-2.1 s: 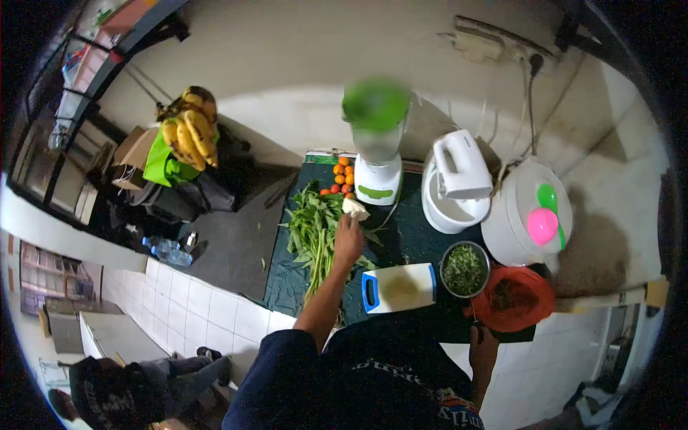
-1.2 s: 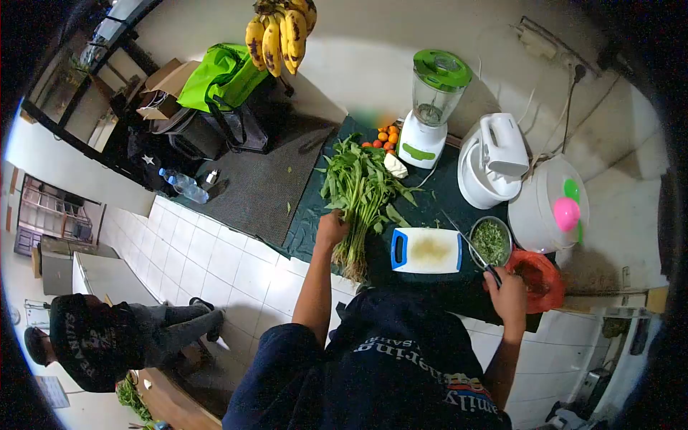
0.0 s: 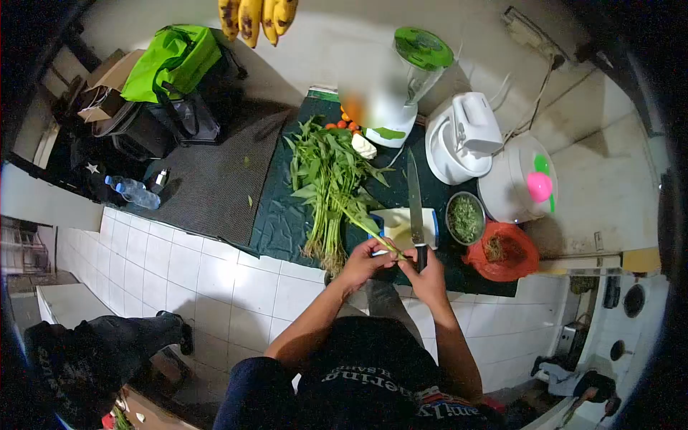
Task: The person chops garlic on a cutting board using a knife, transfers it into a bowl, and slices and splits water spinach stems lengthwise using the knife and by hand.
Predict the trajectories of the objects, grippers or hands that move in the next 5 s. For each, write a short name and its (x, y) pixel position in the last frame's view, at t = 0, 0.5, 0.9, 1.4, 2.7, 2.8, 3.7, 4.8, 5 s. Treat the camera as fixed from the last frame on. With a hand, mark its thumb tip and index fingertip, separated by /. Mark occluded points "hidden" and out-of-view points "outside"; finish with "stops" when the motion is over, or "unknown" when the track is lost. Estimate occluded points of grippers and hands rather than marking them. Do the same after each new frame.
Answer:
large kitchen knife with black handle: (416, 213) (433, 203) (444, 202) (427, 236) (424, 227) (424, 224) (412, 216) stops
single water spinach stalk: (363, 227) (384, 233) (385, 226) (384, 229) (386, 226) (386, 226) (405, 234) (400, 239) (397, 236)
left hand: (394, 255)/(395, 247) (376, 242)/(375, 219) (413, 232)/(415, 226) (397, 236)/(404, 229) (399, 234)/(402, 231) (399, 234)/(401, 231) (403, 239)/(403, 234) (399, 241)/(396, 235) (398, 239)/(395, 234)
right hand: (403, 261)/(411, 253) (419, 252)/(425, 245) (445, 236)/(455, 231) (430, 266)/(437, 269) (425, 254)/(433, 254) (423, 252)/(431, 250) (438, 244)/(436, 237) (411, 244)/(410, 240) (410, 248)/(410, 245)

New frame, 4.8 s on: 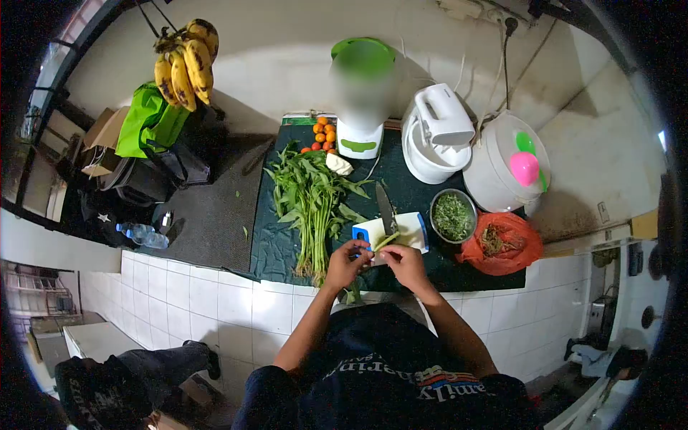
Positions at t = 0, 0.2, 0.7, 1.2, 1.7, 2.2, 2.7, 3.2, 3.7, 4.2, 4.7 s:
single water spinach stalk: (372, 250) (370, 248) (359, 235) (343, 239) (363, 237) (375, 242) (387, 238) (344, 208) (338, 214) (360, 213) (378, 214)
left hand: (371, 253)/(369, 247) (369, 251)/(368, 246) (353, 243)/(351, 231) (344, 249)/(343, 243) (370, 249)/(366, 242) (375, 258)/(366, 251) (387, 256)/(383, 247) (353, 222)/(348, 215) (346, 231)/(349, 215) (365, 221)/(369, 205) (373, 234)/(365, 223)
right hand: (384, 254)/(383, 250) (386, 257)/(386, 255) (412, 201)/(410, 196) (389, 263)/(399, 251) (388, 258)/(395, 247) (374, 254)/(376, 249) (391, 250)/(394, 246) (439, 184)/(440, 183) (400, 203)/(400, 187) (381, 259)/(373, 248) (376, 246)/(372, 238)

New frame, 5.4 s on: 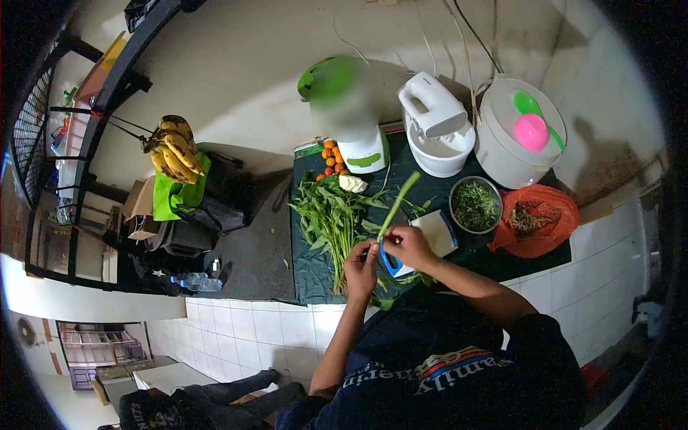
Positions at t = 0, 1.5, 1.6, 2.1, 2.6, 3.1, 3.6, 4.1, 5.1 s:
single water spinach stalk: (387, 221) (334, 244) (334, 244) (335, 239) (349, 227) (363, 221) (374, 223) (371, 218) (374, 223)
left hand: (376, 246)/(376, 244) (370, 248)/(364, 244) (373, 249)/(367, 246) (363, 254)/(355, 236) (366, 255)/(356, 233) (377, 254)/(364, 231) (382, 258)/(368, 235) (365, 258)/(356, 241) (367, 253)/(362, 239)
right hand: (385, 242)/(387, 240) (381, 250)/(380, 246) (382, 252)/(382, 248) (402, 195)/(401, 191) (386, 241)/(382, 233) (393, 264)/(392, 256) (392, 264)/(392, 259) (412, 182)/(411, 176) (384, 271)/(385, 267)

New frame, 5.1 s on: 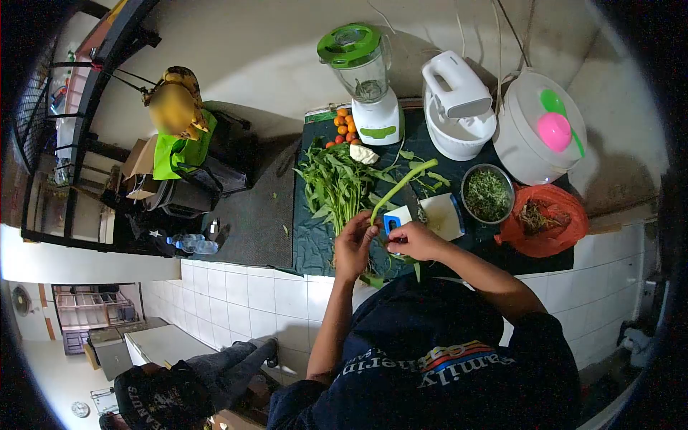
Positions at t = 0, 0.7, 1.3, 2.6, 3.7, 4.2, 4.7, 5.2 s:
single water spinach stalk: (385, 198) (376, 216) (329, 223) (368, 213) (358, 207) (371, 204) (381, 197) (370, 201)
left hand: (375, 228)/(370, 213) (381, 234)/(380, 222) (358, 221)/(352, 205) (392, 235)/(383, 228) (367, 221)/(365, 208) (392, 218)/(385, 212) (403, 218)/(396, 212) (392, 223)/(388, 214)
right hand: (389, 249)/(391, 245) (397, 249)/(401, 249) (422, 164)/(421, 156) (400, 233)/(405, 228) (399, 221)/(393, 212) (408, 223)/(407, 217) (419, 208)/(422, 206) (412, 211)/(407, 202)

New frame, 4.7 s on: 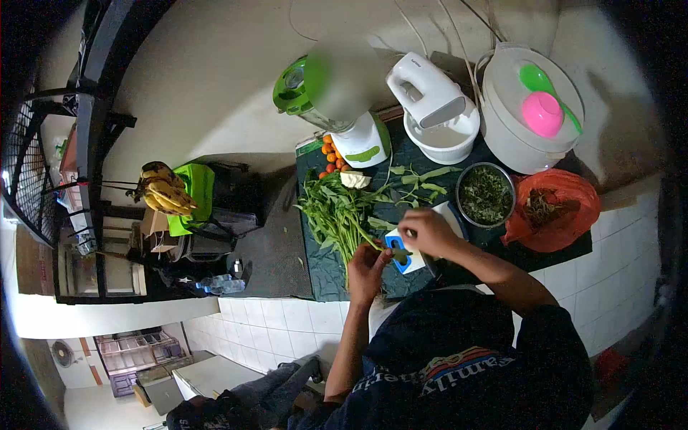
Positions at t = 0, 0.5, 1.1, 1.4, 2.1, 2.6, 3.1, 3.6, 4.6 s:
large kitchen knife with black handle: (421, 245) (421, 245) (421, 245) (421, 245) (411, 230) (414, 212) (444, 222) (466, 209) (485, 201)
single water spinach stalk: (363, 234) (354, 239) (362, 249) (358, 242) (351, 286) (380, 268) (421, 241) hidden hidden
left hand: (388, 251)/(382, 245) (379, 257)/(374, 248) (386, 263)/(379, 254) (357, 261)/(361, 255) (349, 308)/(359, 301) (373, 293)/(380, 290) (398, 279)/(399, 273) (459, 238)/(476, 219) (471, 229)/(497, 218)
right hand: (404, 237)/(407, 234) (395, 243)/(389, 235) (399, 262)/(399, 257) (406, 278)/(407, 277) (418, 251)/(426, 239) (427, 235)/(437, 233) (464, 265)/(473, 248) (482, 257)/(493, 242) (491, 252)/(503, 234)

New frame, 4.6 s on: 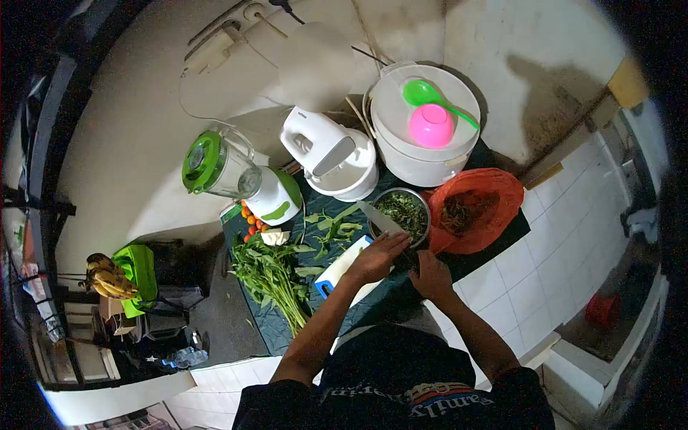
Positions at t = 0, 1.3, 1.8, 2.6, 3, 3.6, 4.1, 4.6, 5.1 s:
large kitchen knife with black handle: (389, 229) (352, 290) (350, 287) (368, 295) (361, 278) (349, 302) (349, 294) (337, 297) (342, 304)
single water spinach stalk: hidden (346, 280) (342, 282) (337, 278) (338, 284) (334, 285) (332, 285) stops
left hand: (386, 257)/(409, 239) (344, 292)/(345, 280) (344, 293)/(346, 277) (336, 296)/(340, 285) (344, 294)/(347, 283) (337, 296)/(339, 283) (335, 295)/(337, 286) (340, 299)/(338, 288) (335, 305)/(335, 296)
right hand: (413, 271)/(421, 252) (377, 311)/(382, 299) (375, 309)/(383, 304) (400, 314)/(412, 307) (394, 291)/(406, 285) (372, 317)/(386, 313) (373, 312)/(384, 309) (363, 313)/(373, 306) (367, 320)/(377, 315)

